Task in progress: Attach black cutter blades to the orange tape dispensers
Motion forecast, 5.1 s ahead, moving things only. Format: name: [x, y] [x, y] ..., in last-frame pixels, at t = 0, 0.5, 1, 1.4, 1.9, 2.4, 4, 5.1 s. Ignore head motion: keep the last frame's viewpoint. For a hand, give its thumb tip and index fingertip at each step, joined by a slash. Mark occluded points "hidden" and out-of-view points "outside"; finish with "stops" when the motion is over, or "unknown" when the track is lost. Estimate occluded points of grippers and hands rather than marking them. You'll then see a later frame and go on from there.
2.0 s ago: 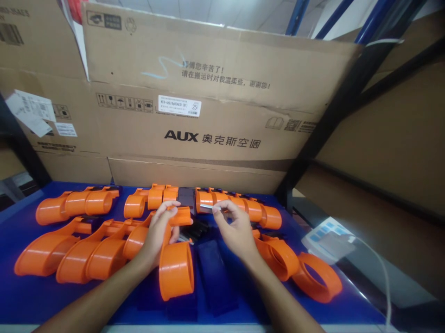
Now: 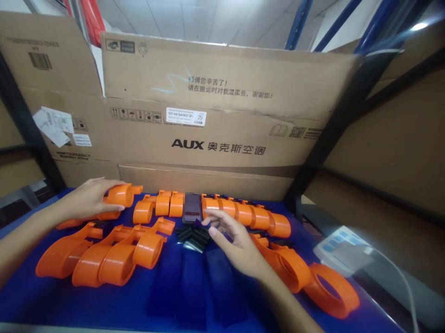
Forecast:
orange tape dispenser: [121, 195] [127, 211] stops
orange tape dispenser: [109, 214] [109, 214] [113, 207] [110, 182] [173, 240] [206, 262] [175, 263] [195, 276]
black cutter piece: hidden hidden [122, 193] [120, 162] [191, 200] [201, 205] [178, 207] [192, 223]
dark blue plastic strip: hidden hidden hidden [121, 179] [194, 226] [205, 225] [189, 214] [202, 233]
left hand: [123, 204]/[126, 183] [123, 215]/[131, 195] [114, 212]/[125, 193] [115, 190]/[123, 168] [163, 252]/[192, 225] [194, 251]/[199, 208] [174, 210]/[177, 209] [198, 225]/[198, 225]
right hand: [211, 227]/[205, 210] [207, 230]/[200, 221] [207, 229]/[201, 221] [207, 229]/[201, 223] [201, 229]/[198, 225] [206, 221]/[207, 231] [211, 227]/[207, 223] [203, 236]/[203, 228]

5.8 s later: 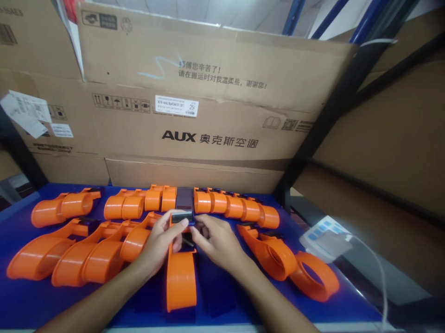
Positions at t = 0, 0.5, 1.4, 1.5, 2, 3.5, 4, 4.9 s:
orange tape dispenser: [181, 272] [181, 268] [180, 277] [180, 278] [172, 279] [178, 275] [174, 267] [175, 270]
black cutter piece: [181, 217] [180, 215] [181, 220] [182, 222] [180, 220] [190, 219] [196, 219] [195, 227]
dark blue plastic strip: [192, 226] [189, 225] [191, 226] [192, 227] [209, 230] [212, 275] stops
left hand: [188, 219]/[187, 218] [186, 216]/[186, 217] [186, 219]/[187, 222] [186, 219]/[188, 222] [183, 217]/[183, 218] [182, 213]/[185, 221] [174, 208]/[181, 221] [177, 210]/[182, 221]
right hand: [193, 228]/[192, 225] [197, 231]/[190, 211] [193, 231]/[191, 219] [193, 231]/[190, 220] [214, 210]/[210, 215] [201, 224]/[194, 217] [204, 221]/[201, 216] [197, 223]/[196, 221]

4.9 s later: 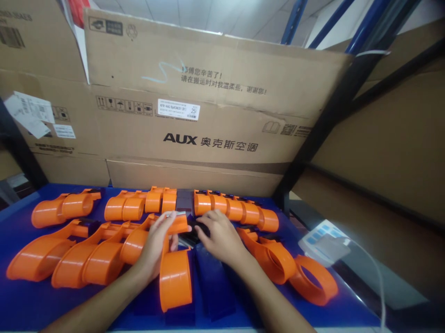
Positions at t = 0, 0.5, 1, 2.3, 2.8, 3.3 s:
orange tape dispenser: [175, 272] [180, 286] [180, 284] [169, 265] [171, 270] [172, 276]
small silver blade: [179, 214] [186, 224] [188, 223] [199, 216] hidden hidden
left hand: [177, 212]/[182, 223] [191, 226]/[190, 222] [190, 225]/[190, 224] [173, 209]/[173, 218] [176, 213]/[177, 219] [178, 212]/[182, 210]
right hand: [197, 225]/[196, 223] [196, 225]/[191, 224] [195, 223]/[192, 225] [206, 217]/[205, 220] [191, 231]/[192, 230] [190, 258]/[181, 256]

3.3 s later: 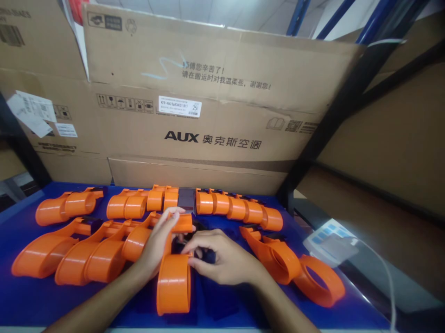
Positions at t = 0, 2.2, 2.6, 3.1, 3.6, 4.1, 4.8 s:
orange tape dispenser: [174, 276] [77, 202] stops
orange tape dispenser: [42, 254] [42, 254] hidden hidden hidden [173, 247] [192, 260]
right hand: [192, 257]/[183, 255] [203, 231]/[196, 230] [201, 236]/[193, 236] [200, 237]/[190, 235] [200, 233]/[192, 229] [199, 223]/[198, 204] [198, 219]/[195, 221]

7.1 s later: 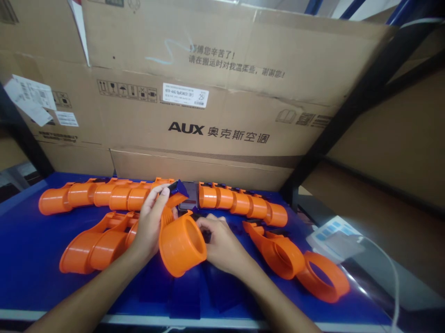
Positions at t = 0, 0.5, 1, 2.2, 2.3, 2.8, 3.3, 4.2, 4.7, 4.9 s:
orange tape dispenser: [181, 240] [183, 257] [189, 264] [183, 260] [185, 259] [192, 264] [189, 270] [179, 276] [181, 270] [181, 270]
black cutter piece: [173, 187] [185, 200] [189, 209] [186, 205] [185, 205] [188, 210] [189, 212] [188, 215] [186, 212] [185, 212]
dark blue plastic strip: [182, 191] [195, 211] [201, 217] [197, 216] [197, 215] [200, 217] [200, 220] [212, 232] [218, 241] [221, 271]
left hand: [170, 187]/[171, 187] [187, 200]/[187, 200] [198, 214]/[198, 208] [191, 206]/[192, 208] [193, 207]/[192, 207] [197, 211]/[196, 210] [192, 207]/[194, 212] [191, 209]/[196, 211] [190, 207]/[191, 209] [189, 208]/[191, 209]
right hand: [196, 239]/[195, 238] [202, 221]/[202, 205] [201, 220]/[198, 213] [202, 221]/[197, 206] [202, 221]/[198, 206] [205, 224]/[197, 212] [201, 224]/[198, 212] [210, 221]/[206, 229] [224, 208]/[224, 215] [223, 217]/[224, 221]

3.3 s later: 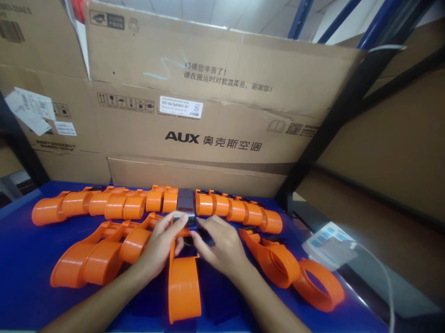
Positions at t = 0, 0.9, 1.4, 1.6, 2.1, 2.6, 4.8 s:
orange tape dispenser: [184, 280] [174, 286] [176, 281] [176, 281] [177, 284] [179, 285] [176, 267]
black cutter piece: [184, 220] [184, 223] [182, 220] [181, 220] [183, 222] [189, 225] [199, 228]
dark blue plastic strip: [195, 228] [207, 241] [214, 250] [217, 281] stops
left hand: [187, 215]/[190, 220] [186, 217]/[191, 219] [185, 215]/[187, 217] [184, 215]/[187, 217] [187, 217]/[188, 218] [188, 217]/[191, 227] [172, 205]/[182, 212]
right hand: [196, 232]/[194, 220] [205, 229]/[201, 237] [220, 215]/[220, 222] [219, 225]/[220, 228] [217, 228]/[218, 227] [204, 229]/[196, 218] [202, 231]/[200, 228]

